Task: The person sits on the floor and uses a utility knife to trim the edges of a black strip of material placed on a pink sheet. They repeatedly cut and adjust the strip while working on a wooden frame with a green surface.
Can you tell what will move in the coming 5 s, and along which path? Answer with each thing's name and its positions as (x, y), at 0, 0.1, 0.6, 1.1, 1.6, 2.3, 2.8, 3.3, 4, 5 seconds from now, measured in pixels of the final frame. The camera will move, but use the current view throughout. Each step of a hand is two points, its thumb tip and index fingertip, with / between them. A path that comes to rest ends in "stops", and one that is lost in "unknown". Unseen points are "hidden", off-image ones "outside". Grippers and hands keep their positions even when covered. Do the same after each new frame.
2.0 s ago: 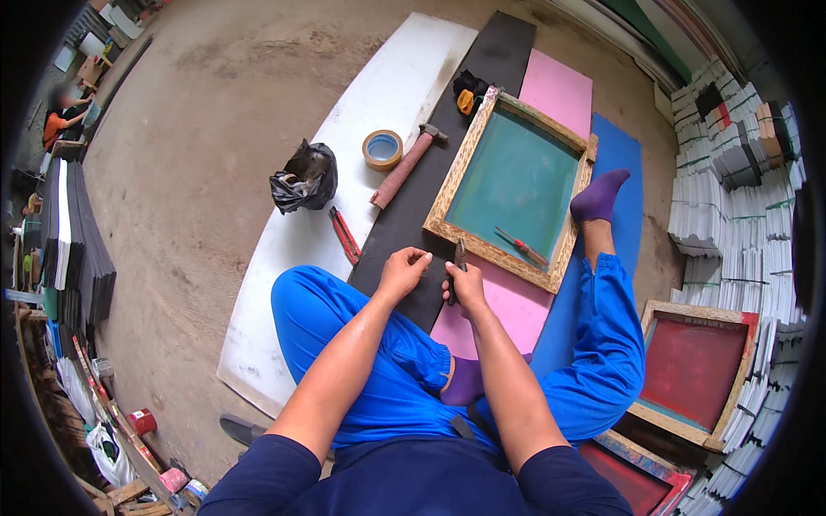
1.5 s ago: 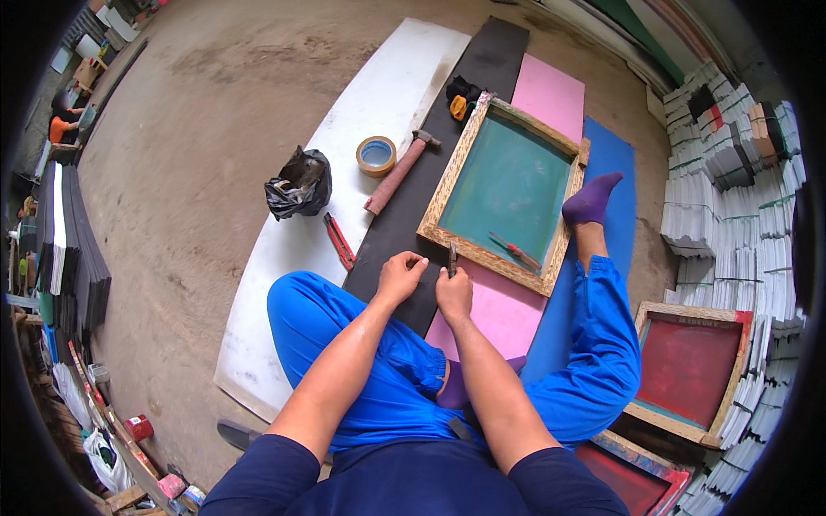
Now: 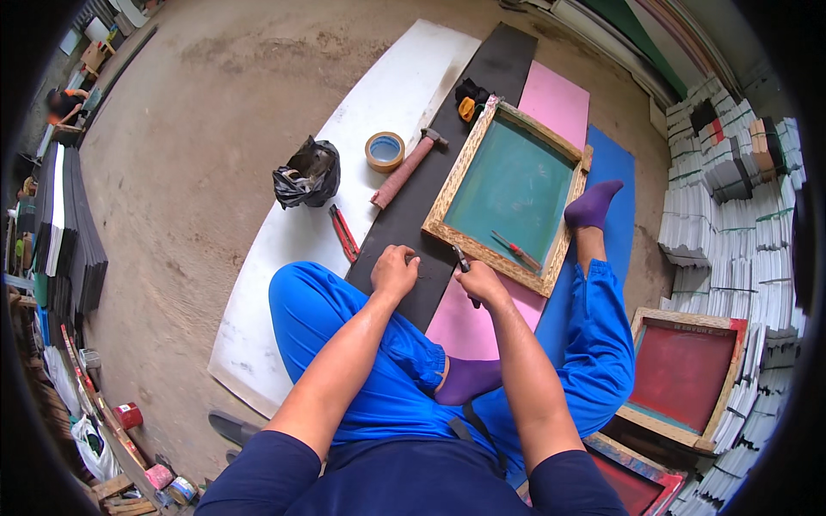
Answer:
dark metal pliers: (465, 267) (469, 265) (468, 259) (464, 259) (438, 275) (454, 261) (456, 254) (454, 261) (460, 253) (457, 255)
left hand: (416, 259)/(410, 253) (421, 257)/(415, 253) (427, 251)/(421, 251) (429, 251)/(422, 251) (426, 250)/(427, 256) (422, 257)/(412, 253) (431, 258)/(423, 251) (428, 251)/(422, 251) stops
right hand: (455, 274)/(465, 281) (461, 270)/(470, 277) (460, 265)/(466, 275) (458, 266)/(465, 270) (434, 288)/(439, 291) (446, 263)/(447, 266) (447, 260)/(452, 271) (443, 262)/(444, 270) (455, 262)/(464, 267) (457, 263)/(465, 264)

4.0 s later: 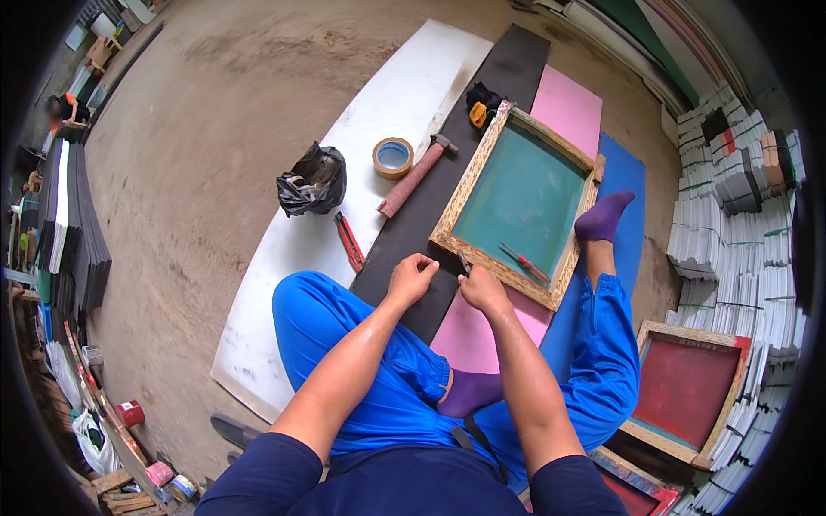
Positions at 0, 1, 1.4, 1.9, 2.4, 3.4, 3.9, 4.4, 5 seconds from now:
dark metal pliers: (466, 267) (463, 269) (463, 266) (460, 263) (462, 269) (457, 264) (453, 266) (467, 315) (420, 292)
left hand: (436, 263)/(431, 265) (437, 263)/(432, 266) (435, 262)/(431, 267) (442, 264)/(437, 267) (439, 261)/(437, 266) (434, 248)/(435, 226) (427, 239)/(431, 223) (430, 246)/(433, 225) (411, 266)/(415, 264)
right hand: (460, 276)/(470, 281) (463, 278)/(471, 278) (461, 274)/(470, 275) (457, 272)/(462, 279) (456, 272)/(462, 277) (452, 271)/(457, 273) (447, 274)/(452, 278) (461, 322)/(463, 327) (407, 296)/(406, 297)

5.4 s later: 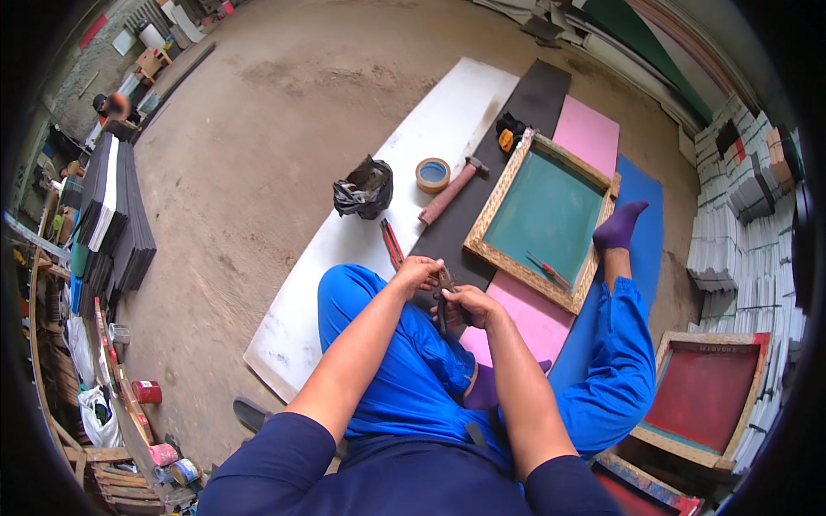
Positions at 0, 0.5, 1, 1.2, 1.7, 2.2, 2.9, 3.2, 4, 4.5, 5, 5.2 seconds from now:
dark metal pliers: (447, 288) (452, 288) (489, 280) (493, 276) (494, 273) (494, 275) (489, 281) (464, 292) (501, 274) stops
left hand: (442, 261)/(441, 268) (437, 269)/(426, 273) (456, 277)/(447, 277) (460, 279)/(450, 279) (464, 279)/(454, 280) (467, 282)/(457, 283) (464, 270)/(460, 270) (454, 265)/(453, 272) (458, 277)/(446, 277) (469, 278)/(456, 281) (463, 273)/(453, 277) (460, 276)/(451, 280)
right hand: (441, 290)/(435, 296) (447, 295)/(450, 302) (484, 283)/(488, 297) (486, 280)/(494, 290) (490, 278)/(502, 291) (491, 281)/(499, 288) (482, 288)/(488, 292) (458, 300)/(461, 304) (493, 276)/(502, 291) (495, 281)/(499, 293) (492, 278)/(498, 284) (493, 275)/(499, 282)

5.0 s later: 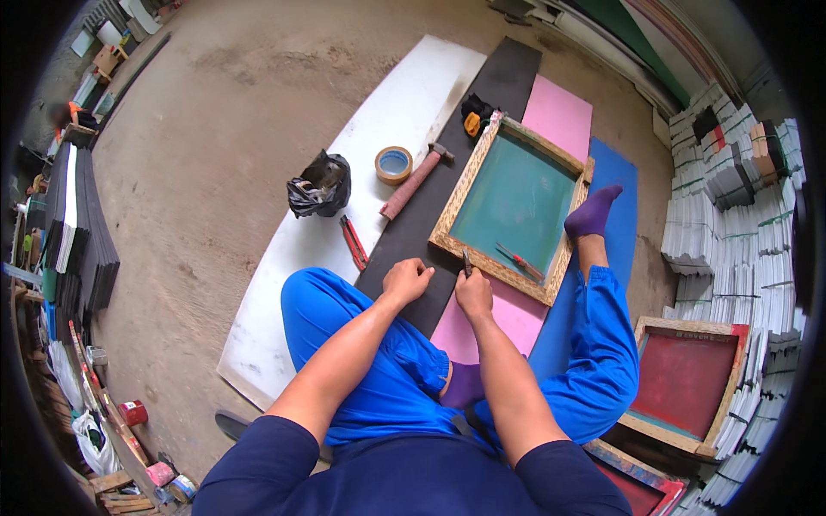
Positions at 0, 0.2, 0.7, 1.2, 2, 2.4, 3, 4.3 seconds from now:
dark metal pliers: (467, 266) (470, 263) (475, 271) (476, 264) (468, 273) (439, 286) (426, 286) (435, 285)
right hand: (462, 272)/(469, 277) (464, 269)/(470, 275) (467, 269)/(475, 286) (468, 268)/(479, 284) (464, 274)/(469, 283) (435, 298)/(442, 293) (420, 292)/(415, 293) (426, 292)/(429, 294)

